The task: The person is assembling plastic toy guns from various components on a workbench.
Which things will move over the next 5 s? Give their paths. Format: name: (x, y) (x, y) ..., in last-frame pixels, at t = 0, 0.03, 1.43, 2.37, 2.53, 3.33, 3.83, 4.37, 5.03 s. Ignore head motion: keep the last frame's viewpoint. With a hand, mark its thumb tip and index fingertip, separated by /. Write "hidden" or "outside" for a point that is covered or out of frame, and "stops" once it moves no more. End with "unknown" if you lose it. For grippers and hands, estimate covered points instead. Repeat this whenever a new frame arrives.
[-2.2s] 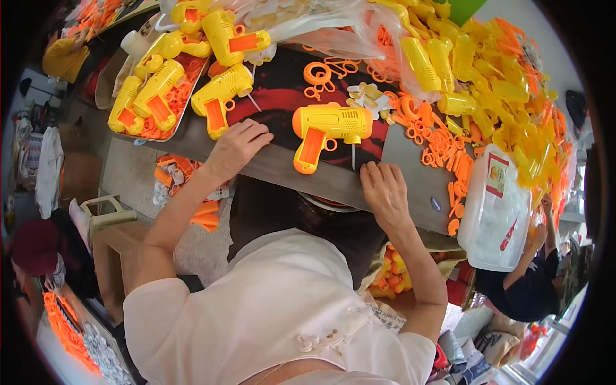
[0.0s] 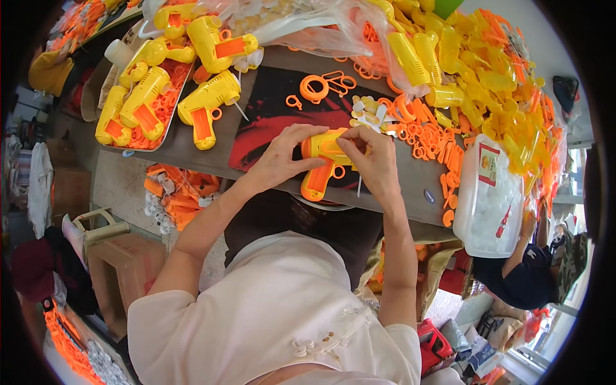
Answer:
yellow and orange toy gun: (325, 154) (326, 154) (342, 146) (338, 144) (338, 144) (335, 143) (333, 146) (313, 134) (329, 148)
orange oval loop: (337, 88) (337, 88) (337, 88) (337, 88) (337, 88) (337, 88) (337, 88) (337, 88) (353, 92)
narrow yellow sticker strip: hidden hidden (390, 118) (371, 142) (368, 142) (337, 137) (337, 141) hidden hidden
left hand: (322, 164)/(326, 130) (322, 163)/(326, 130) (349, 124)/(346, 101) (327, 144)/(331, 127) (328, 145)/(331, 131) (326, 147)/(325, 131) (327, 148)/(328, 133) (310, 152)/(308, 104) (318, 141)/(324, 117)
right hand: (342, 144)/(345, 140) (342, 144)/(345, 140) (394, 126)/(397, 126) (384, 146)/(387, 149) (382, 145)/(384, 149) (351, 152)/(350, 140) (345, 139)/(348, 124) (327, 150)/(328, 110) (358, 95)/(363, 91)

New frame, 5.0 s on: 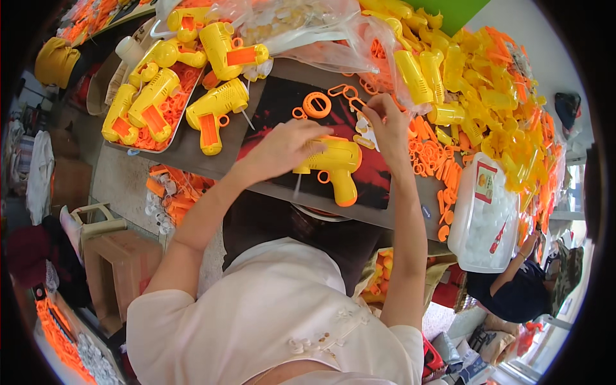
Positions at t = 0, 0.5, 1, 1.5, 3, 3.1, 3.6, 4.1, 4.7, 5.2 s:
orange oval loop: (358, 106) (333, 151) (331, 152) (330, 152) hidden hidden hidden hidden hidden hidden
narrow yellow sticker strip: hidden hidden hidden hidden (381, 139) (385, 142) (369, 160) (364, 158) (333, 152) (330, 151)
left hand: (321, 152)/(329, 130) (327, 140)/(326, 132) (322, 164)/(327, 135) (319, 166)/(327, 134) (363, 148)/(362, 131) (375, 152)/(373, 141) (351, 163)/(348, 152) (322, 157)/(324, 143) stops
right hand: (363, 110)/(367, 106) (342, 150)/(346, 145) (339, 152)/(342, 148) (341, 150)/(345, 146) (383, 150)/(381, 148) (379, 155)/(378, 153) (384, 161)/(387, 162) (377, 155)/(375, 160) (351, 161)/(354, 152) (349, 161)/(341, 151)

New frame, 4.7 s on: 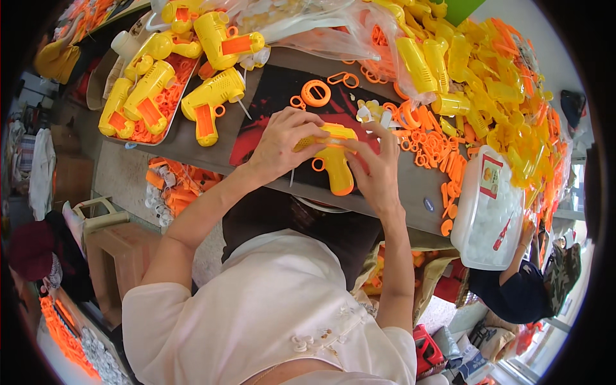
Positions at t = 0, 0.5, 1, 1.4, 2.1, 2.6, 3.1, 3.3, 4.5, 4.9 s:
yellow and orange toy gun: (327, 148) (328, 149) (328, 150) (330, 148) (288, 131) (282, 126) (313, 128) (329, 145) (329, 126) (336, 131)
small orange ring: (350, 81) (350, 81) (350, 81) (350, 81) (350, 81) (348, 105) (359, 142) (356, 139) hidden (351, 133)
left hand: (319, 147)/(322, 134) (321, 148)/(324, 135) (322, 149)/(324, 137) (318, 145)/(324, 133) (279, 135)/(283, 94) (288, 124)/(282, 93) (324, 136)/(319, 95) (337, 141)/(336, 106) (348, 133)/(330, 81) (338, 155)/(322, 86)
right hand: (350, 151)/(354, 141) (349, 151)/(341, 141) (346, 140)/(345, 128) (335, 151)/(344, 125) (344, 99)/(346, 95) (345, 113)/(349, 108) (356, 145)/(363, 136) (363, 137)/(357, 140) (351, 168)/(343, 161) (344, 173)/(337, 170)

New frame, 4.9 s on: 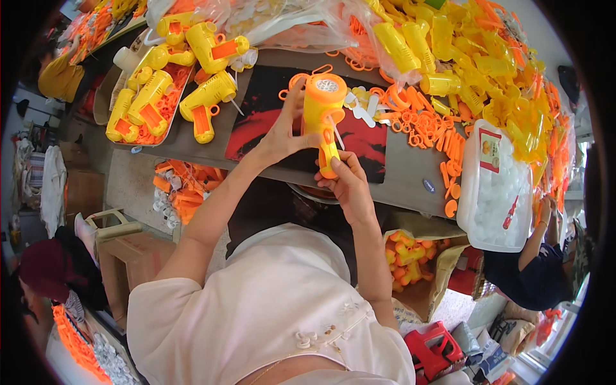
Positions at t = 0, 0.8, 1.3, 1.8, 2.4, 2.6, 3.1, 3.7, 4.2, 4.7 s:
yellow and orange toy gun: (323, 117) (316, 120) (350, 171) (403, 256) hidden hidden hidden hidden hidden hidden
yellow and orange toy gun: (206, 98) (206, 98) (206, 98) (206, 98) (206, 98) (218, 96) (220, 103) (345, 125) (345, 125) (343, 145)
large orange muzzle ring: (299, 83) (299, 83) (299, 83) (299, 83) (299, 83) (299, 83) (316, 81) (381, 123) (379, 122) (374, 154)
left hand: (326, 139)/(305, 77) (322, 156)/(309, 94) (323, 174)/(320, 112) (294, 157)/(301, 127) (214, 102)/(204, 83) (220, 101)/(206, 78) (232, 113)/(221, 78) (348, 150)/(360, 102) (346, 145)/(362, 99) (334, 163)/(375, 133)
right hand: (335, 157)/(329, 156) (336, 153)/(323, 155) (347, 211)/(353, 191) (396, 269)/(391, 261) (415, 263)/(419, 263) (404, 221)/(412, 216) (316, 98)/(320, 90) (380, 138)/(384, 105) (382, 139)/(379, 104) (403, 118)/(381, 102)

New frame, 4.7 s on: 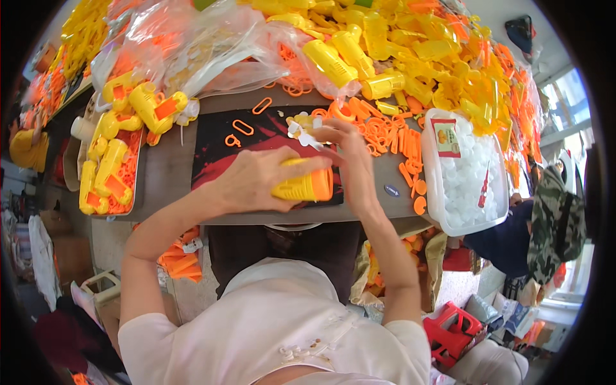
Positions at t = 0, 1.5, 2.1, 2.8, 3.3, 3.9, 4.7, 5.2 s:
yellow and orange toy gun: (294, 181) (279, 139) (267, 148) (262, 158) (256, 157) (271, 165) (282, 193) (278, 194)
large orange muzzle ring: (323, 184) (264, 108) (250, 124) hidden hidden hidden hidden hidden
orange dome cap: hidden hidden hidden hidden hidden (386, 97) (327, 145) (277, 188)
left hand: (290, 198)/(321, 162) (267, 133)/(269, 113) (281, 158)/(252, 124) (266, 176)/(245, 139) (263, 176)/(240, 138) (277, 187)/(259, 148) (291, 206)/(295, 172) (277, 211)/(277, 175)
right hand: (344, 141)/(322, 128) (313, 171)/(308, 177) (275, 183)/(293, 141) (393, 110)/(398, 100) (405, 107)/(412, 101) (381, 109)/(390, 97) (275, 163)/(272, 163) (360, 193)/(364, 187)

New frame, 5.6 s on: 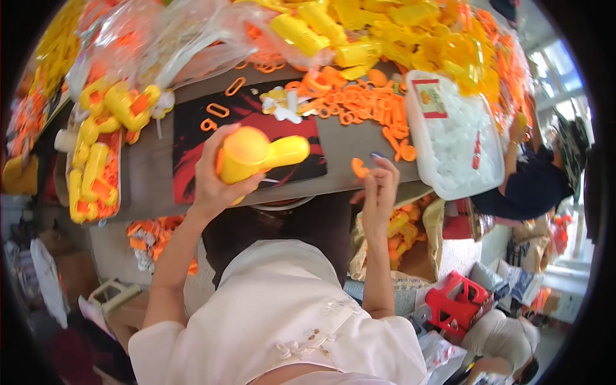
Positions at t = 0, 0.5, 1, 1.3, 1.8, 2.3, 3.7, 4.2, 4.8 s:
yellow and orange toy gun: (252, 156) (258, 153) (256, 158) (261, 162) (248, 159) (258, 163) (203, 175) (236, 158) (248, 150)
large orange muzzle ring: hidden hidden hidden hidden hidden hidden (177, 142) (224, 125) (239, 124)
small orange handle cap: (360, 168) (301, 152) (304, 145) (302, 151) (301, 150) (311, 156) (258, 175) (284, 179) (277, 199)
small orange ring: hidden hidden hidden hidden hidden hidden (266, 91) (279, 130) (266, 148)
left hand: (259, 176)/(235, 128) (266, 170)/(248, 126) (264, 170)/(240, 126) (267, 177)/(249, 130) (257, 171)/(237, 126) (269, 179)/(246, 131) (193, 164)/(187, 146) (246, 155)/(227, 125) (268, 150)/(234, 107)
right hand: (370, 172)/(367, 172) (313, 140)/(300, 137) (310, 130)/(290, 123) (303, 123)/(286, 107) (300, 136)/(286, 119) (295, 118)/(271, 121) (267, 96)/(267, 95) (279, 141)/(275, 116) (267, 155)/(266, 131)

